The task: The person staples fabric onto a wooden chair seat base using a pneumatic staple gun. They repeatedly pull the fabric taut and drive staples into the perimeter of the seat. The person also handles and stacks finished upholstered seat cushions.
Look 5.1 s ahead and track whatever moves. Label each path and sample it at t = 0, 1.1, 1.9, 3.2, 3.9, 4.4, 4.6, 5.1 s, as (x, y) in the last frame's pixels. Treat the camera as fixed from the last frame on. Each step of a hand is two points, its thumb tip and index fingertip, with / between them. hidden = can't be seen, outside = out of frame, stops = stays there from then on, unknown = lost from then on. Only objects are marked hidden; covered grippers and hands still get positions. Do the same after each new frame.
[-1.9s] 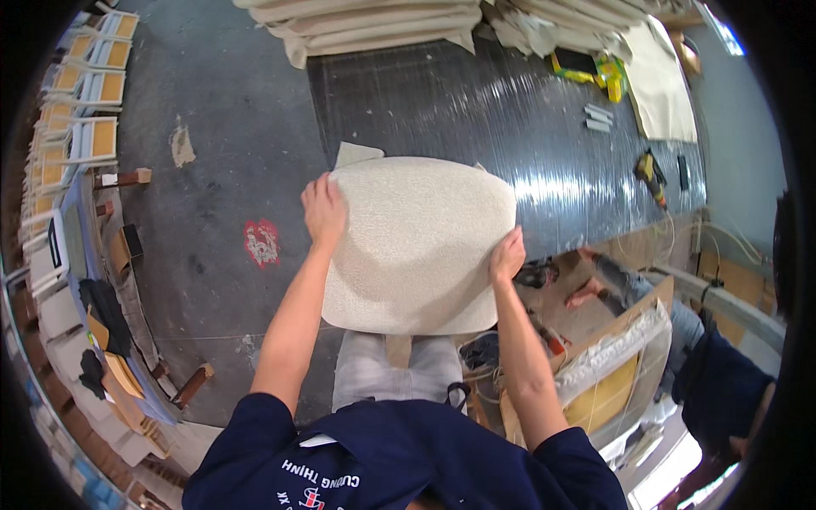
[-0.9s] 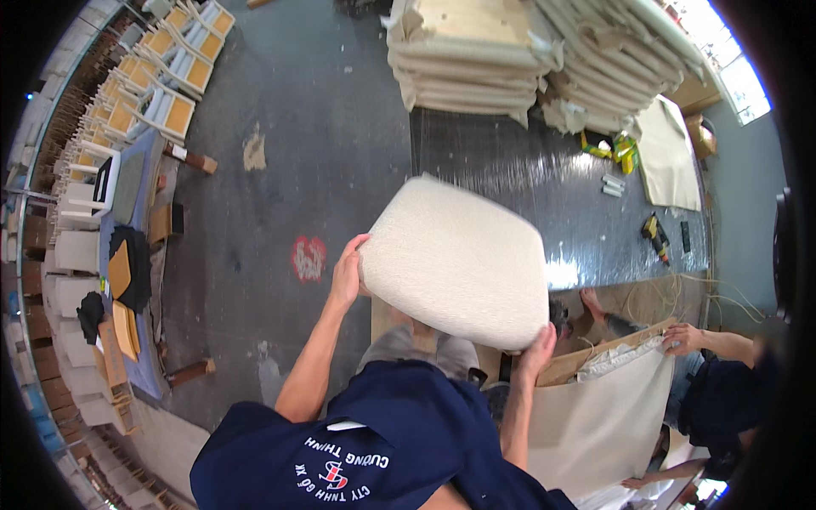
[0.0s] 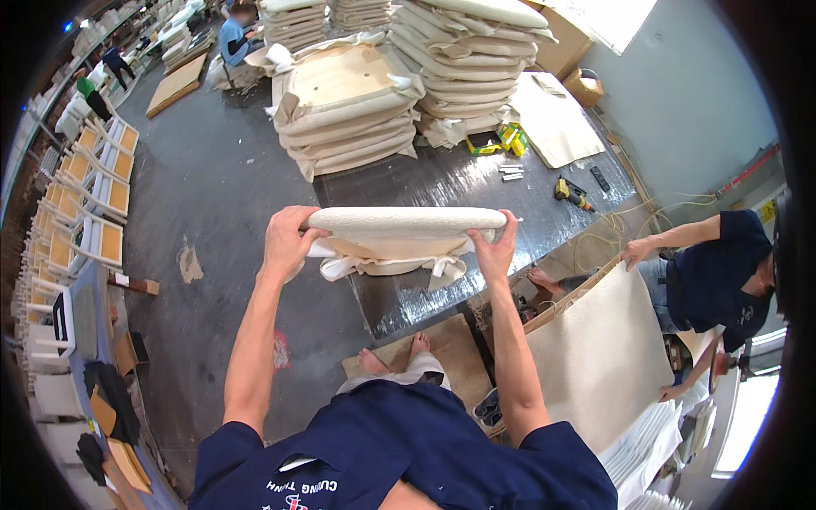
beige upholstered seat cushion: (405, 231) (393, 240) (396, 246) (337, 65) (346, 64) stops
left hand: (321, 232)/(321, 214) (297, 199)/(313, 212) (294, 260)/(305, 257) (307, 126)/(275, 118) (383, 338)/(373, 331) (373, 338)/(368, 329) (388, 332)/(381, 325) (589, 336)/(594, 332)
right hand: (467, 229)/(501, 211) (470, 242)/(497, 220) (499, 200)/(473, 213) (407, 92)/(415, 72) (435, 303)/(436, 310) (461, 396)/(454, 393) (498, 440)/(492, 435) (592, 470)/(592, 464)

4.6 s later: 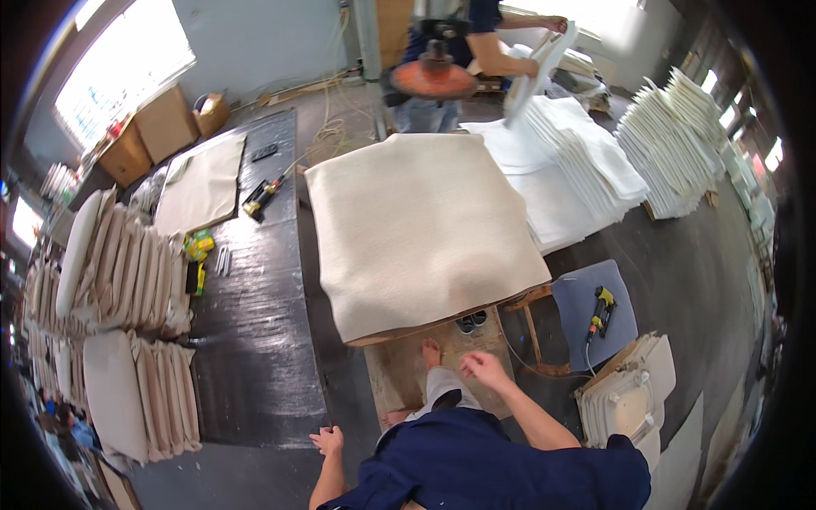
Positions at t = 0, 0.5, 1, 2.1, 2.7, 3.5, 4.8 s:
plywood seat base with white foam padding: (538, 74) (538, 74) (519, 127) (443, 155) (432, 174) (428, 175) (429, 190)
left hand: (335, 428)/(329, 430) (342, 272)/(342, 262) (415, 227)/(434, 226) (352, 261)/(332, 257) (357, 261)/(344, 258) (354, 270)/(331, 275) (338, 226)/(317, 223)
right hand: (465, 359)/(460, 361) (547, 244)/(538, 245) (563, 224)/(553, 220) (584, 201)/(561, 187) (516, 236)/(514, 233) (508, 244)/(512, 242) (490, 199)/(501, 197)

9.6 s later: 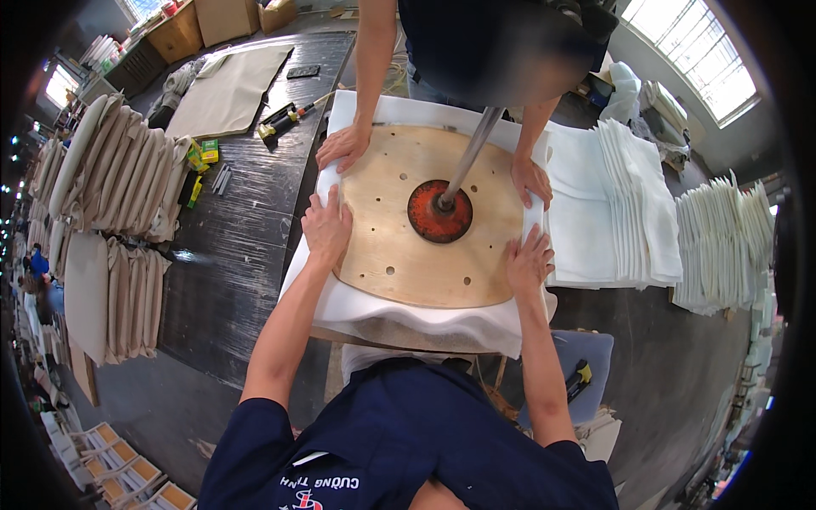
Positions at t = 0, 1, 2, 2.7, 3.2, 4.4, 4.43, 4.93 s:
left hand: (344, 209)/(333, 188) (359, 208)/(354, 190) (408, 245)/(395, 218) (408, 249)/(397, 220) (407, 248)/(397, 219) (388, 241)/(373, 219) (389, 242)/(374, 220) (394, 236)/(379, 211)
right hand: (513, 243)/(538, 227) (514, 255)/(527, 246) (474, 263)/(476, 240) (474, 266)/(478, 240) (475, 262)/(473, 240) (483, 259)/(501, 237) (484, 260)/(502, 237) (465, 263)/(482, 233)

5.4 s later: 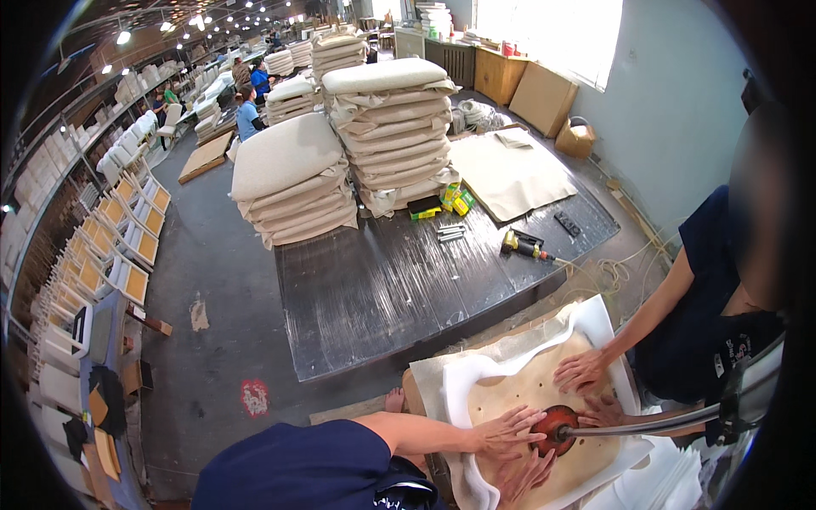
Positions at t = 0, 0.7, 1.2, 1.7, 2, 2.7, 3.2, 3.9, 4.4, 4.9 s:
beige fabric sheet: (427, 382) (427, 382) (427, 382) (427, 382) (427, 382) (427, 382) (440, 468) (547, 483) (491, 479) (468, 480)
left hand: (516, 456)/(547, 434) (511, 448)/(529, 428) (493, 456)/(502, 436) (500, 461)/(505, 436) (504, 447)/(503, 436) outside outside outside outside (525, 499)/(539, 487)
right hand: (511, 465)/(538, 454) (529, 472)/(541, 467) (528, 479)/(547, 479) (531, 496)/(550, 494) (525, 495)/(544, 491) outside outside outside outside outside

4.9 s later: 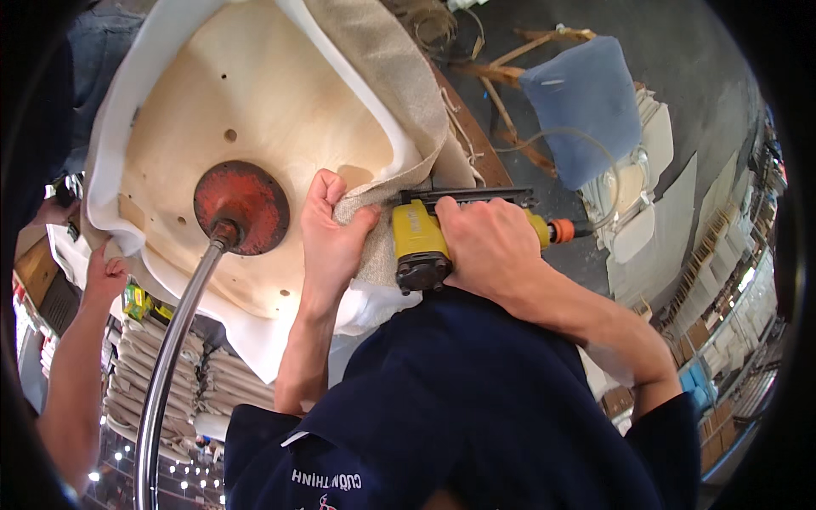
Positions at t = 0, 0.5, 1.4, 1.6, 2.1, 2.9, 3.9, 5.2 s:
beige fabric sheet: (389, 159) (428, 149) (390, 116) (386, 122) (372, 174) (389, 174) (400, 148) (405, 135)
yellow pneumatic staple gun: (433, 238) (491, 197) (492, 171) (487, 177) (493, 173) (493, 217) (485, 203) (490, 117)
left hand: (376, 210)/(344, 203) (391, 195)/(367, 164) (416, 140)/(381, 110) (422, 140)/(386, 105) (440, 125)/(423, 117) (399, 217)/(372, 245) (404, 204)/(383, 227) (409, 163)/(409, 171)
right hand: (448, 259)/(453, 219) (495, 217)/(483, 185) (501, 186)/(489, 164) (500, 193)/(495, 176) (499, 195)/(488, 162) (508, 222)/(501, 194) (498, 207)/(490, 181) (510, 121)/(467, 112)

